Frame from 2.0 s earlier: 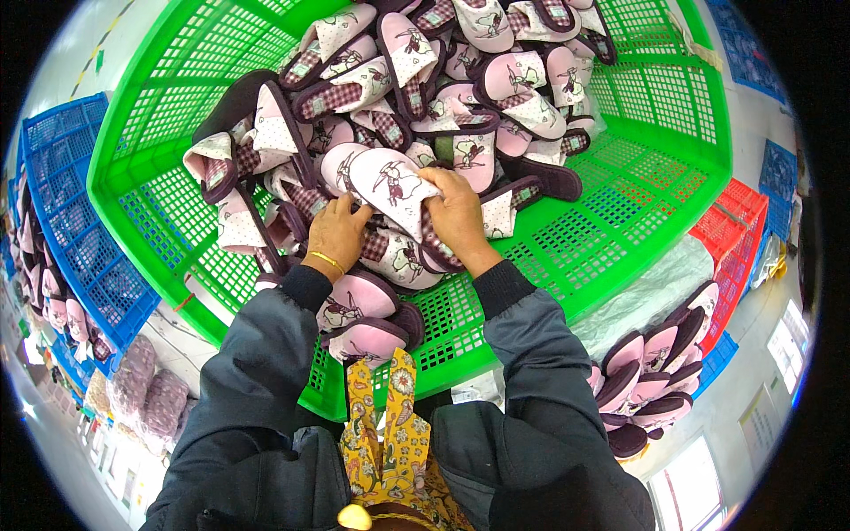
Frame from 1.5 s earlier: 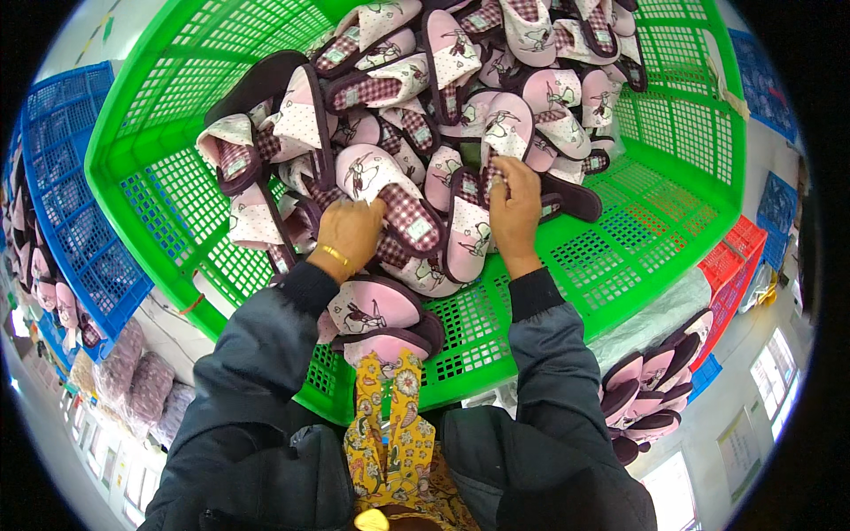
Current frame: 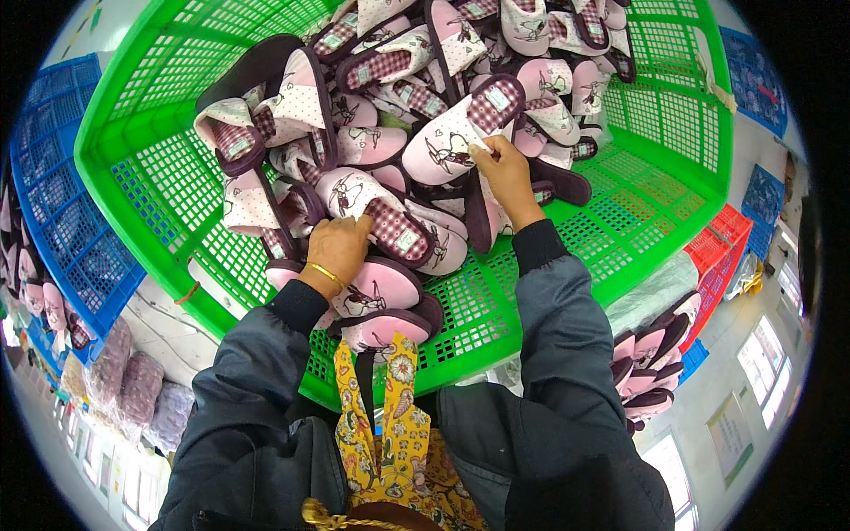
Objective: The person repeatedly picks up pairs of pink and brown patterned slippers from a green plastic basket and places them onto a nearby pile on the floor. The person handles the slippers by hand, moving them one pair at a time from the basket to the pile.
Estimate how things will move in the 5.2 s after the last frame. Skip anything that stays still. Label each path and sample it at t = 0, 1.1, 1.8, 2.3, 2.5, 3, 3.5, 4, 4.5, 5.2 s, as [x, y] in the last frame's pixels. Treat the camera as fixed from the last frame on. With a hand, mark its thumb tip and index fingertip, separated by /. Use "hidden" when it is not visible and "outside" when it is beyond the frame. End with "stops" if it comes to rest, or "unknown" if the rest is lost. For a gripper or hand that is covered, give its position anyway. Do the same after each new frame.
pink and brown patterned slipper: [375, 215] [384, 200] [410, 188] [388, 153] [436, 166] [522, 168] [534, 167] stops
pink and brown patterned slipper: [462, 130] [440, 147] [428, 168] [420, 123] [475, 115] [570, 137] [583, 139] [583, 141] [588, 140] [580, 136]
pink and brown patterned slipper: hidden hidden hidden hidden [372, 140] [382, 138] [379, 140] [432, 141] [412, 107] [358, 107]
left hand: [363, 236]/[361, 233] [381, 225]/[381, 215] [227, 243]/[224, 229] [221, 267]/[218, 262] [228, 260]/[225, 252] [363, 140]/[364, 127] [376, 135]/[339, 117] [399, 137]/[399, 148] [378, 130]/[389, 136] [336, 137]/[342, 138]
right hand: [472, 151]/[479, 151] [457, 168]/[454, 175] [416, 173]/[424, 162] [413, 155]/[406, 143] [472, 162]/[469, 139] [561, 182]/[560, 168] [576, 186]/[574, 172] [577, 185]/[576, 169] [574, 183]/[578, 165] [570, 180]/[568, 172]

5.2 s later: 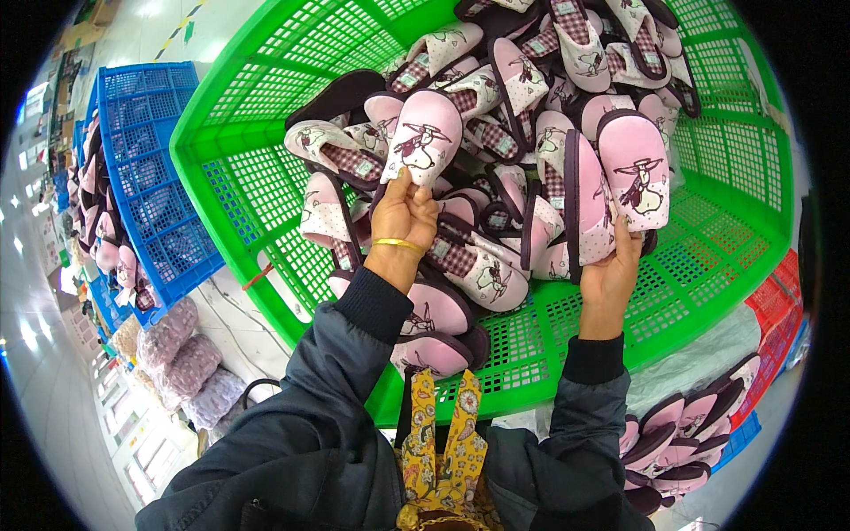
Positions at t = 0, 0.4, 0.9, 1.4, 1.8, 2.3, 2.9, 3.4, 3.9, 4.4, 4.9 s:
pink and brown patterned slipper: [588, 202] [593, 201] [595, 192] [582, 184] [581, 185] [581, 192] [588, 201] [588, 205] [618, 240] outside hidden
pink and brown patterned slipper: [635, 173] [640, 173] [638, 173] [629, 168] [629, 168] [631, 171] [634, 173] [632, 176] [666, 223] outside hidden
pink and brown patterned slipper: [422, 141] [409, 78] [405, 86] stops
pink and brown patterned slipper: hidden hidden [428, 161] [432, 163] [433, 165] [401, 167] [359, 178] [336, 189] [328, 159] [357, 379] [358, 478]
pink and brown patterned slipper: [335, 153] [335, 153] [335, 153] [335, 153] [335, 153] [335, 153] [343, 139] [324, 133] [290, 128] [339, 252] [376, 344]
left hand: [403, 167]/[409, 169] [379, 102]/[395, 99] [448, 189]/[452, 177] [469, 194]/[472, 183] [470, 196]/[467, 187] [371, 164]/[359, 153] [341, 146]/[344, 123] [332, 165]/[334, 155] [306, 153]/[306, 144] [307, 338]/[311, 328] [304, 425]/[308, 422]
right hand: [624, 220]/[624, 212] [628, 219]/[632, 204] [638, 225]/[641, 204] [641, 232]/[638, 210] [641, 231]/[636, 209] [632, 224]/[634, 208] [629, 223]/[630, 206] [627, 221]/[627, 205] [597, 214]/[599, 211] [553, 447]/[572, 420] outside

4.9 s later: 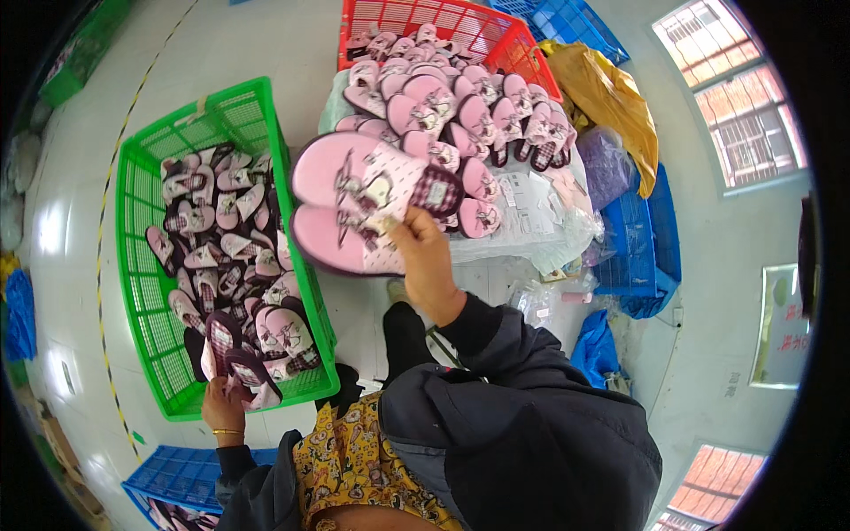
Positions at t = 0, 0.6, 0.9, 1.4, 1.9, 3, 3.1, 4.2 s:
pink and brown patterned slipper: [356, 240] [523, 93] [507, 93] [516, 96] [516, 96] hidden hidden hidden
pink and brown patterned slipper: [375, 179] [538, 84] [519, 84] [524, 89] [524, 89] hidden hidden hidden
pink and brown patterned slipper: [250, 376] [327, 316] [359, 279] [484, 122] [461, 108] hidden hidden hidden
pink and brown patterned slipper: [218, 345] [268, 294] [282, 272] [434, 112] [448, 116] hidden hidden hidden
left hand: [231, 389]/[223, 382] [293, 336]/[285, 325] [312, 306]/[306, 294] [450, 109]/[456, 106] [458, 140]/[470, 130] [217, 394]/[217, 395] [215, 392]/[214, 394] [210, 395]/[211, 398]
right hand: [388, 225]/[387, 214] [515, 107]/[513, 105] [500, 101]/[496, 106] [536, 174]/[530, 175] [547, 179]/[541, 178] [241, 321]/[242, 321] [239, 320]/[240, 320] [212, 325]/[215, 317]

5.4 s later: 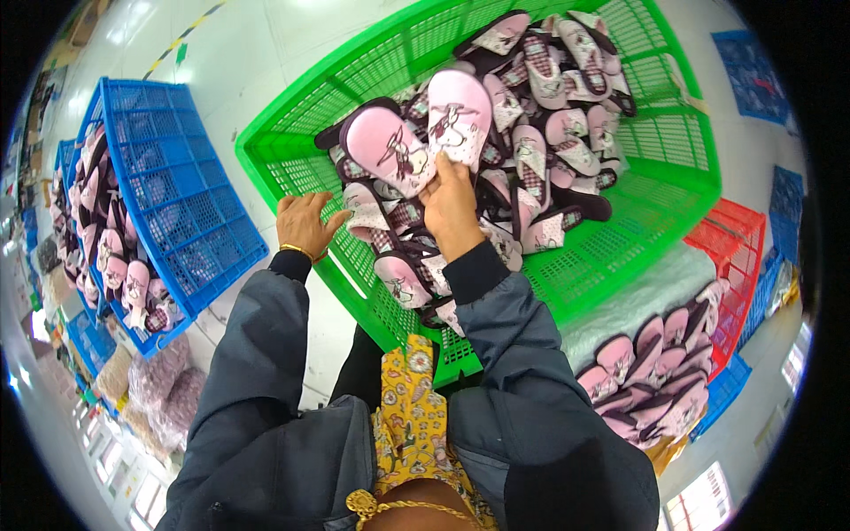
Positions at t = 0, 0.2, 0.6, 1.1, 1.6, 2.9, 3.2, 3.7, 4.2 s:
pink and brown patterned slipper: [389, 150] [395, 181] [386, 205] [403, 211] [401, 219] [531, 146] [524, 144] stops
pink and brown patterned slipper: [457, 122] [471, 151] [445, 191] [462, 203] [457, 211] [559, 142] [553, 149] stops
pink and brown patterned slipper: hidden hidden hidden hidden hidden [434, 152] [434, 152] [429, 164] [460, 167]
left hand: [345, 211]/[330, 198] [357, 203]/[354, 182] [358, 202]/[374, 197] [375, 205]/[393, 203] [365, 197]/[360, 192] [333, 81]/[311, 69] stops
right hand: [444, 156]/[435, 152] [452, 188]/[446, 183] [440, 222]/[432, 216] [454, 233]/[440, 233] [445, 225]/[441, 227] [555, 150]/[548, 153] [503, 161]/[497, 163] [435, 176]/[450, 171] [486, 170]/[482, 159]

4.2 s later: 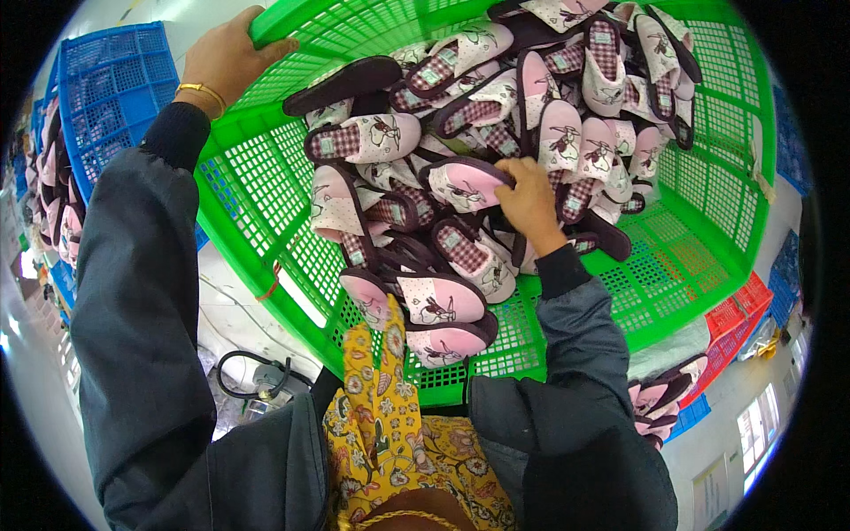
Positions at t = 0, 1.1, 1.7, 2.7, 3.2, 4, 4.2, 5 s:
pink and brown patterned slipper: [467, 185] [497, 142] [532, 133] outside [630, 478] hidden hidden hidden
pink and brown patterned slipper: hidden hidden [562, 138] [636, 515] [632, 463] hidden hidden hidden
left hand: [293, 41]/[264, 13] [292, 37]/[263, 22] [291, 37]/[263, 21] [305, 247]/[292, 218] [367, 290]/[360, 272] [293, 264]/[283, 246] [268, 222]/[263, 206] [250, 165]/[243, 163]
right hand: [500, 182]/[499, 165] [505, 152]/[500, 157] [548, 142]/[545, 148] [614, 522]/[623, 515] [621, 458]/[631, 457] [548, 416]/[546, 405] [470, 330]/[466, 319] [376, 147]/[372, 136]

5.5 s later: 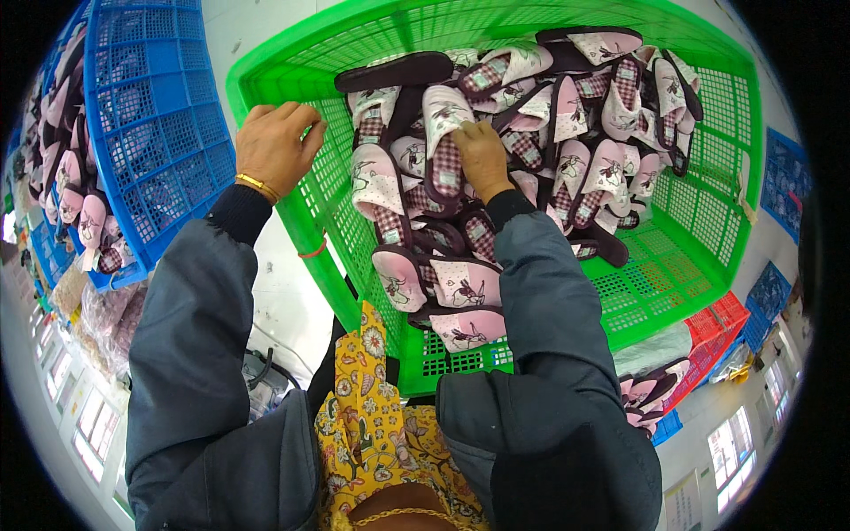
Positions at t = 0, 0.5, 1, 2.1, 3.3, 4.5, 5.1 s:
pink and brown patterned slipper: [446, 139] [416, 156] [420, 158] [420, 158] [424, 132] [587, 426] [586, 499]
pink and brown patterned slipper: hidden hidden [521, 191] [504, 164] [385, 145] [509, 430] [578, 497]
left hand: [320, 126]/[312, 126] [321, 123]/[313, 123] [317, 125]/[309, 123] [310, 124]/[303, 123] [317, 124]/[310, 123] [495, 402]/[525, 375] [565, 491]/[562, 475]
right hand: [460, 143]/[457, 136] [423, 157]/[418, 147] [485, 158]/[489, 152] [509, 184]/[514, 187] [396, 130]/[389, 127] [540, 456]/[545, 440] [567, 505]/[574, 502]

